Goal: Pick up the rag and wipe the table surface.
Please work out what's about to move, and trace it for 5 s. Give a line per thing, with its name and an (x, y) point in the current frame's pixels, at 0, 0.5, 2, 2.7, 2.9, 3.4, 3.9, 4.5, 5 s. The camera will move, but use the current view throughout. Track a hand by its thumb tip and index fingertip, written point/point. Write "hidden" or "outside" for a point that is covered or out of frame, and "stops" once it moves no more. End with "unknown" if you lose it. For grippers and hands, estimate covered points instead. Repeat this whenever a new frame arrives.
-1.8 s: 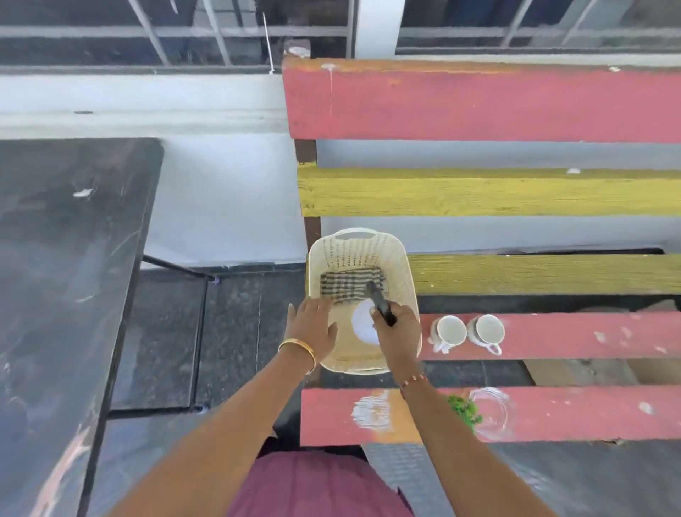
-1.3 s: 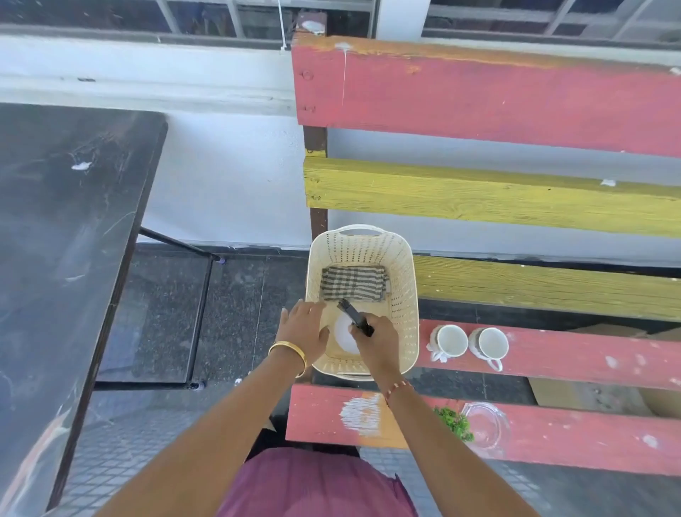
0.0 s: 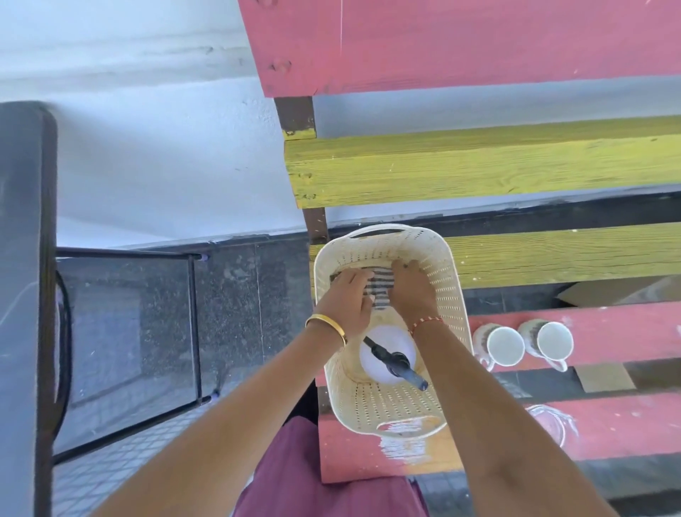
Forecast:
striped checkered rag: (379, 287) (385, 295) outside outside outside outside outside outside outside
left hand: (366, 294)/(369, 268) (357, 307)/(353, 268) outside outside outside unknown
right hand: (402, 283)/(397, 264) (401, 292)/(401, 282) outside outside unknown

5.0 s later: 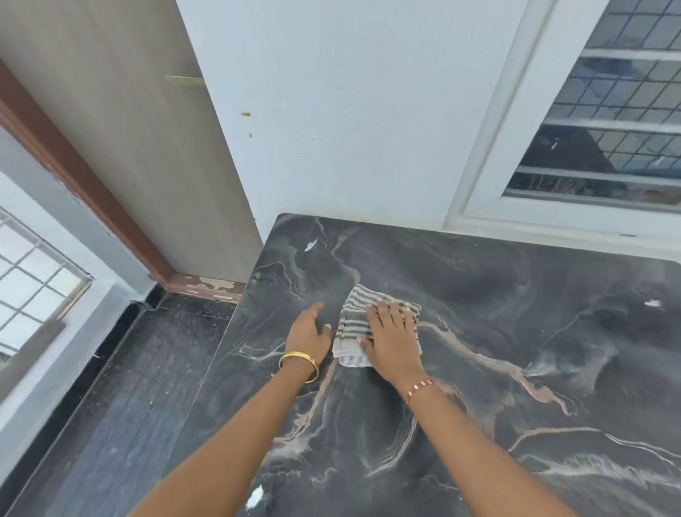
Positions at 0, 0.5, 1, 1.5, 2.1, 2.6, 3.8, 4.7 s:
striped checkered rag: (375, 325) (361, 313) (373, 259) (310, 244) (383, 250) (326, 284) (301, 256) (318, 245)
left hand: (327, 324)/(319, 302) (287, 286)/(277, 267) (268, 267)/(256, 253) (266, 263)/(259, 253) (264, 259)/(259, 249) (259, 258)/(260, 250) (255, 259)/(260, 253) (278, 255)/(272, 241)
right hand: (364, 344)/(372, 314) (326, 317)/(350, 300) (345, 252)/(377, 235) (285, 247)/(307, 224) (356, 242)/(387, 231) (311, 295)/(313, 273) (281, 262)/(290, 239) (298, 254)/(304, 231)

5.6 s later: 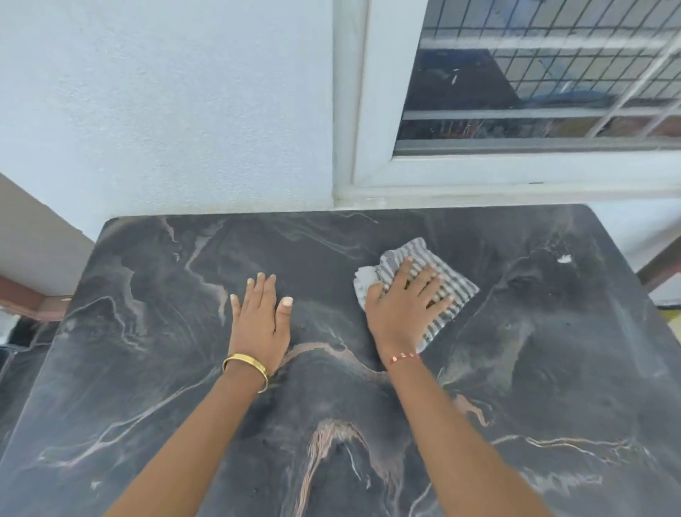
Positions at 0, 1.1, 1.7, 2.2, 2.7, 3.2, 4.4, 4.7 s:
striped checkered rag: (415, 291) (450, 280) (570, 247) (619, 348) (426, 365) (513, 375) (486, 431) (346, 434)
left hand: (283, 297)/(270, 273) (413, 265)/(395, 245) (504, 256)/(481, 235) (501, 305)/(482, 277) (392, 342)/(382, 310) (480, 357)/(458, 320) (368, 428)/(360, 374) (263, 426)/(256, 377)
right hand: (382, 285)/(409, 268) (435, 299)/(420, 260) (548, 250)/(556, 222) (582, 325)/(621, 317) (392, 387)/(398, 352) (482, 389)/(483, 343) (445, 415)/(486, 390) (304, 456)/(334, 414)

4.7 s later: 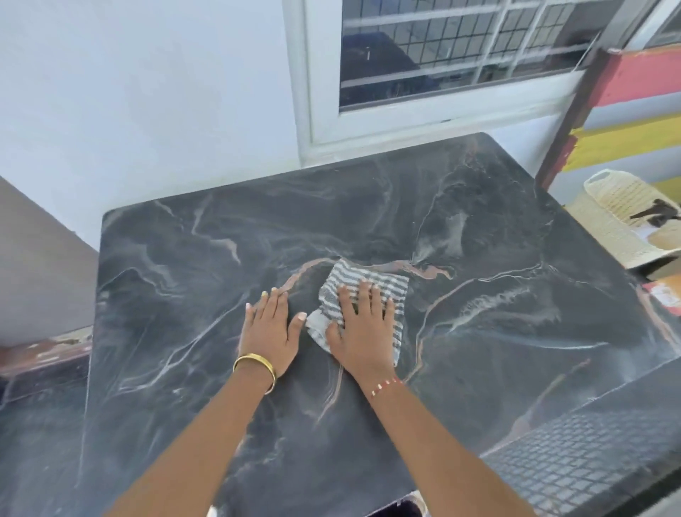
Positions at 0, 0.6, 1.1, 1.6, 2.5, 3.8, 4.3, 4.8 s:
striped checkered rag: (360, 309) (405, 319) (398, 317) (295, 314) (269, 370) outside outside (397, 429)
left hand: (299, 310)/(281, 289) (331, 314)/(312, 292) (329, 331)/(307, 310) (182, 371)/(172, 343) (175, 430)/(156, 404) outside outside/(159, 473) (383, 436)/(359, 393)
right hand: (334, 327)/(346, 304) (410, 273)/(423, 266) (394, 314)/(396, 290) (285, 314)/(298, 291) (262, 381)/(269, 345) outside outside/(209, 500) (405, 457)/(387, 412)

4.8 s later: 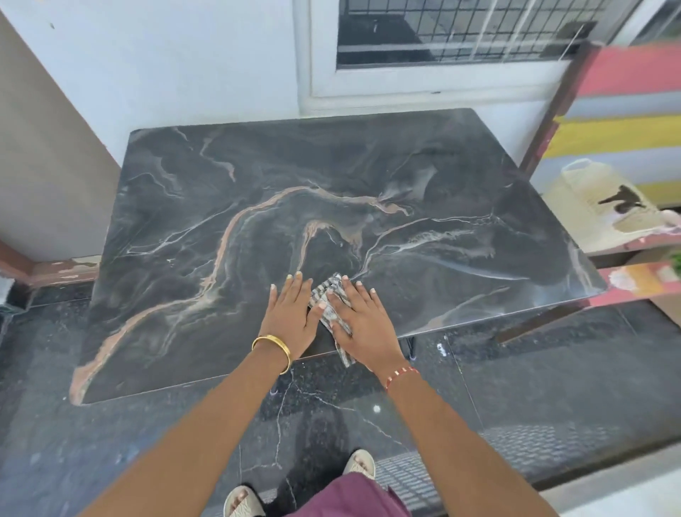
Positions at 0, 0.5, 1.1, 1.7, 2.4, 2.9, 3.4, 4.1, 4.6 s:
striped checkered rag: (334, 306) (475, 268) (418, 253) (516, 240) (582, 271) (578, 248) (509, 218) (540, 263) (439, 274)
left hand: (319, 300)/(308, 274) (415, 272)/(401, 250) (399, 238)/(388, 225) (423, 221)/(414, 208) (525, 252)/(515, 236) (534, 226)/(519, 210) (505, 221)/(477, 209) (472, 262)/(453, 242) (434, 242)/(414, 227)
right hand: (334, 320)/(330, 298) (473, 270)/(478, 249) (400, 266)/(415, 243) (509, 248)/(520, 229) (567, 280)/(584, 272) (564, 252)/(582, 239) (516, 237)/(506, 218) (519, 275)/(537, 261) (440, 315)/(431, 281)

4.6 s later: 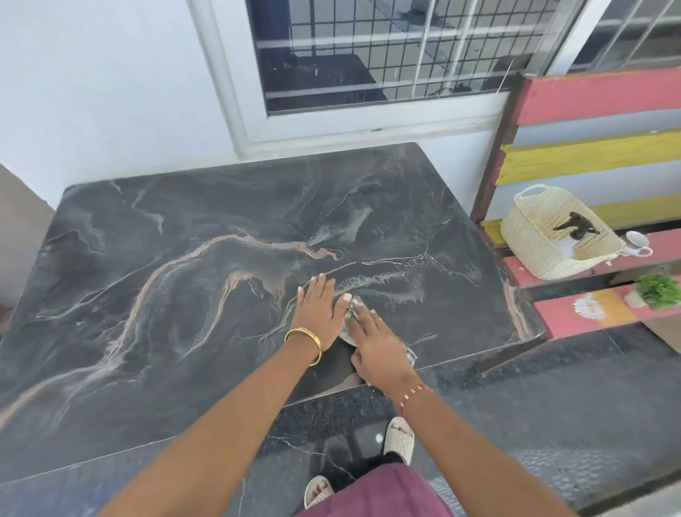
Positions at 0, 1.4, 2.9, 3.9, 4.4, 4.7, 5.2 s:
striped checkered rag: (362, 323) (338, 338) (469, 309) (628, 253) (642, 215) (615, 192) (561, 200)
left hand: (343, 294)/(331, 277) (272, 306)/(281, 303) (451, 283)/(454, 284) (613, 229)/(609, 235) (630, 196)/(626, 201) (599, 186)/(578, 192) (541, 200)/(538, 202)
right hand: (361, 369)/(355, 331) (342, 348)/(337, 326) (479, 298)/(467, 281) (643, 254)/(644, 257) (657, 219)/(654, 217) (634, 195)/(638, 188) (580, 192)/(576, 191)

